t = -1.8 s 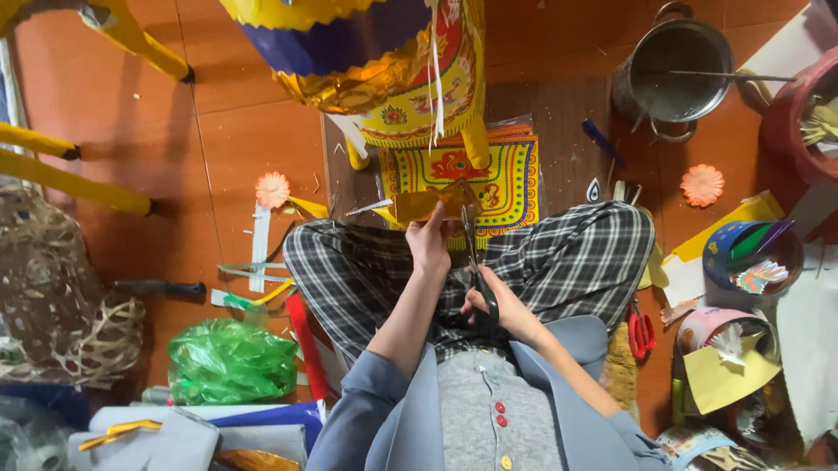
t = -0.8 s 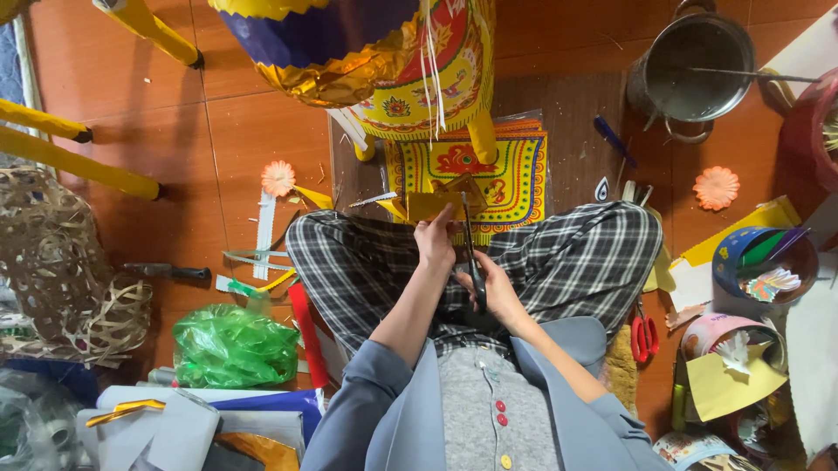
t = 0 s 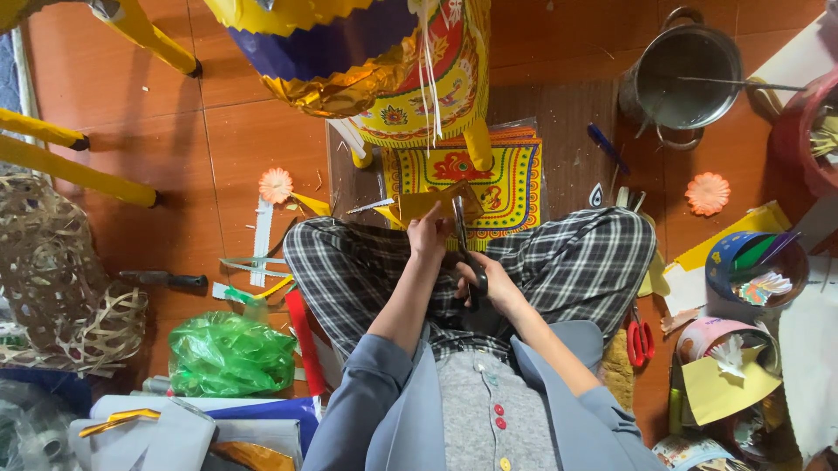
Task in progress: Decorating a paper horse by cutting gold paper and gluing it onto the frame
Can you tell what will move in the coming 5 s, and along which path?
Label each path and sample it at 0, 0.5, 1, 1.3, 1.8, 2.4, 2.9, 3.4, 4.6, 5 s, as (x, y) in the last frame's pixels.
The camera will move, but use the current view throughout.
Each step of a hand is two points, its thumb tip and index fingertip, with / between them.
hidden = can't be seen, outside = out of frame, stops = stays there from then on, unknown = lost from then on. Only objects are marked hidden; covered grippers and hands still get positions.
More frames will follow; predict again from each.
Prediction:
black-handled scissors: (465, 255) (464, 254) (493, 240) (501, 241) (500, 226) (481, 210) (485, 202) (486, 200) (457, 273) (460, 268)
folded gold paper piece: (426, 205) (415, 199) (451, 251) (445, 228) (444, 222) (437, 258) (441, 238) (441, 242) (427, 216) (428, 225)
left hand: (439, 203)/(432, 208) (431, 189)/(428, 207) (463, 281)/(467, 264) (472, 244)/(469, 231) (463, 211)/(451, 218) (440, 249)/(444, 239) (439, 239)/(445, 236) (445, 248)/(451, 237) (430, 215)/(425, 208) (435, 218)/(431, 212)
right hand: (454, 263)/(457, 255) (457, 262)/(460, 259) (503, 279)/(509, 233) (514, 283)/(518, 235) (472, 238)/(493, 218) (466, 240)/(483, 204) (466, 228)/(487, 194) (469, 231)/(488, 198) (440, 303)/(448, 267) (441, 286)/(452, 258)

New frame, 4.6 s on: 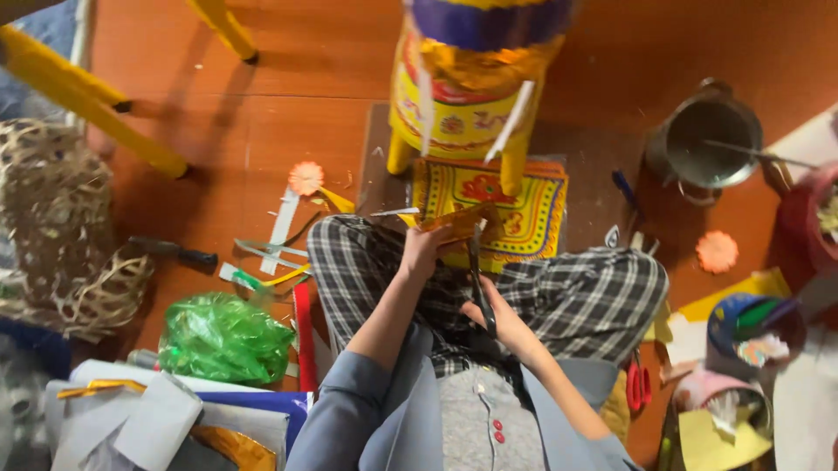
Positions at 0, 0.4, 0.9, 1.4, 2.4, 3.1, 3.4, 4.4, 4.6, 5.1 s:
black-handled scissors: (478, 280) (479, 278) (479, 279) (481, 266) (487, 274) (488, 268) (485, 269) (486, 267) (485, 267) (502, 267)
left hand: (457, 223)/(452, 216) (462, 226)/(457, 221) (462, 231)/(458, 231) (455, 227)/(456, 217) (453, 228)/(456, 223) (458, 205)/(457, 203) (466, 213)/(463, 211) (470, 219)/(465, 218) (451, 216)/(449, 213) (459, 210)/(457, 208)
right hand: (459, 306)/(468, 274) (460, 292)/(471, 268) (462, 287)/(469, 272) (466, 278)/(465, 271) (493, 262)/(474, 301) (472, 293)/(479, 273) (463, 288)/(482, 259) (462, 278)/(474, 262) (463, 280)/(479, 265) (488, 277)/(493, 262)

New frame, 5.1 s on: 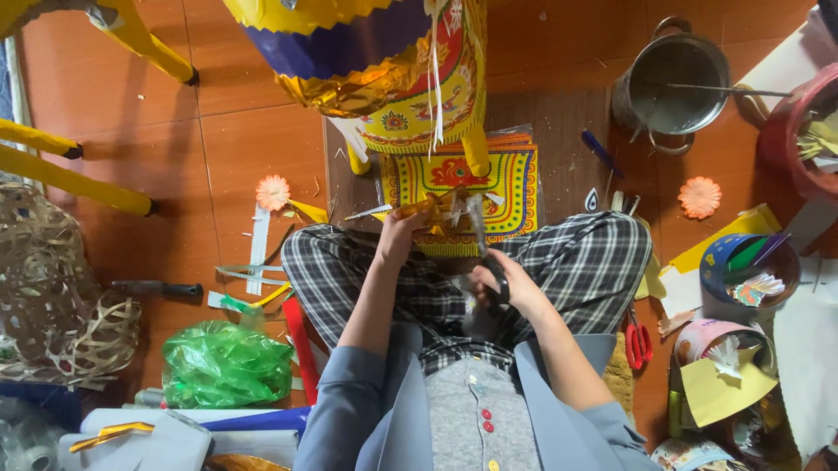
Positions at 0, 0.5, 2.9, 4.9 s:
black-handled scissors: (486, 258) (484, 277) (497, 218) (503, 221)
folded gold paper piece: (416, 213) (440, 257) (457, 239) (469, 243)
left hand: (433, 206)/(431, 204) (442, 259)/(439, 254) (465, 246)/(465, 237) unknown
right hand: (472, 271)/(476, 254) (472, 240)/(469, 244) (484, 241)/(498, 222) (486, 243)/(505, 220)

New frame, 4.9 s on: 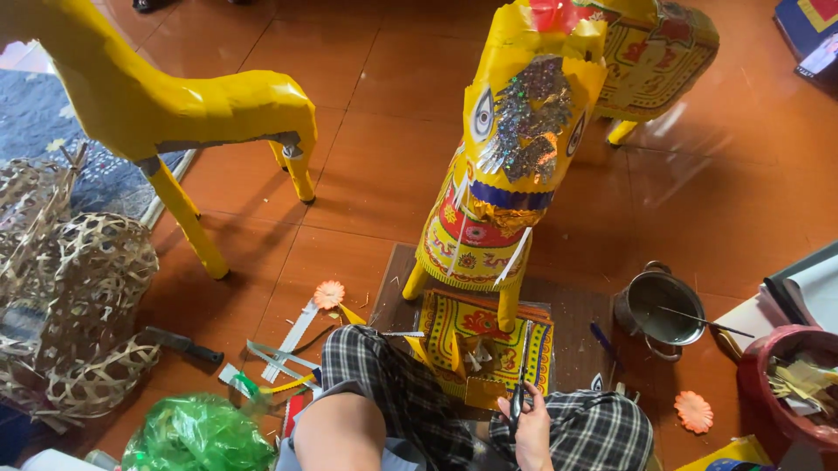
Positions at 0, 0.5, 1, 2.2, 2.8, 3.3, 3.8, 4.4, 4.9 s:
black-handled scissors: (520, 383) (519, 386) (520, 386) (485, 416) (483, 411) (480, 410) (483, 403) (492, 407) (510, 397)
folded gold paper piece: (486, 394) (486, 394) (486, 394) (459, 356) (459, 365) (459, 367) (456, 357) (449, 349) (460, 365)
right hand: (501, 399)/(521, 384) (500, 401)/(520, 385) (500, 401)/(519, 384) (468, 449)/(478, 415) (462, 423)/(473, 400) (463, 418)/(470, 404) (474, 403)/(473, 404) (467, 422)/(483, 407) (516, 438)/(524, 390)

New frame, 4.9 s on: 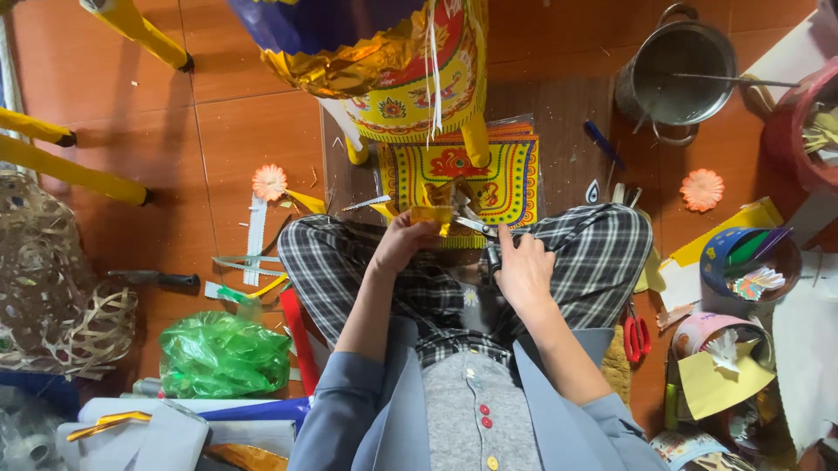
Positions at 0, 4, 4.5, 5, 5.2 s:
folded gold paper piece: (429, 218) hidden hidden (382, 187) (384, 201)

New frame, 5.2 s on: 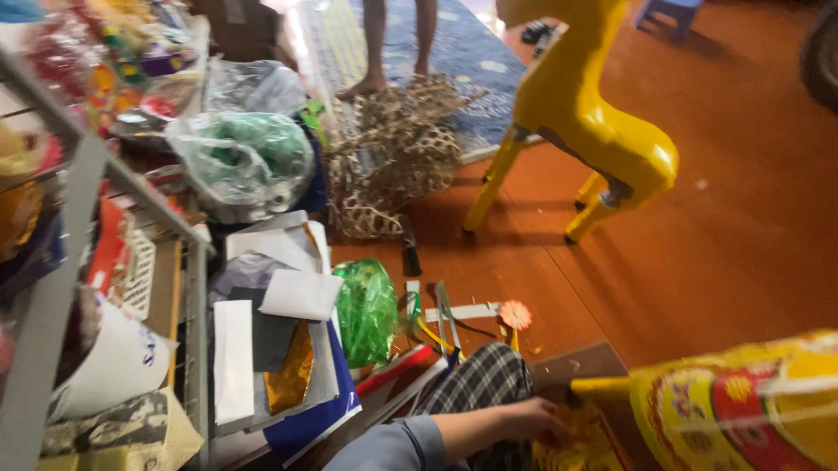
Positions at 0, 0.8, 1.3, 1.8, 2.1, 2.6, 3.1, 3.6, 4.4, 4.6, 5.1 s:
folded gold paper piece: (571, 425) (607, 464) outside outside outside outside (576, 451) outside outside outside outside
left hand: (579, 435)/(575, 429) outside/(613, 469) outside outside outside outside (580, 451)/(573, 448) outside outside outside outside
right hand: (533, 441)/(533, 414) outside outside outside outside outside outside outside outside outside outside

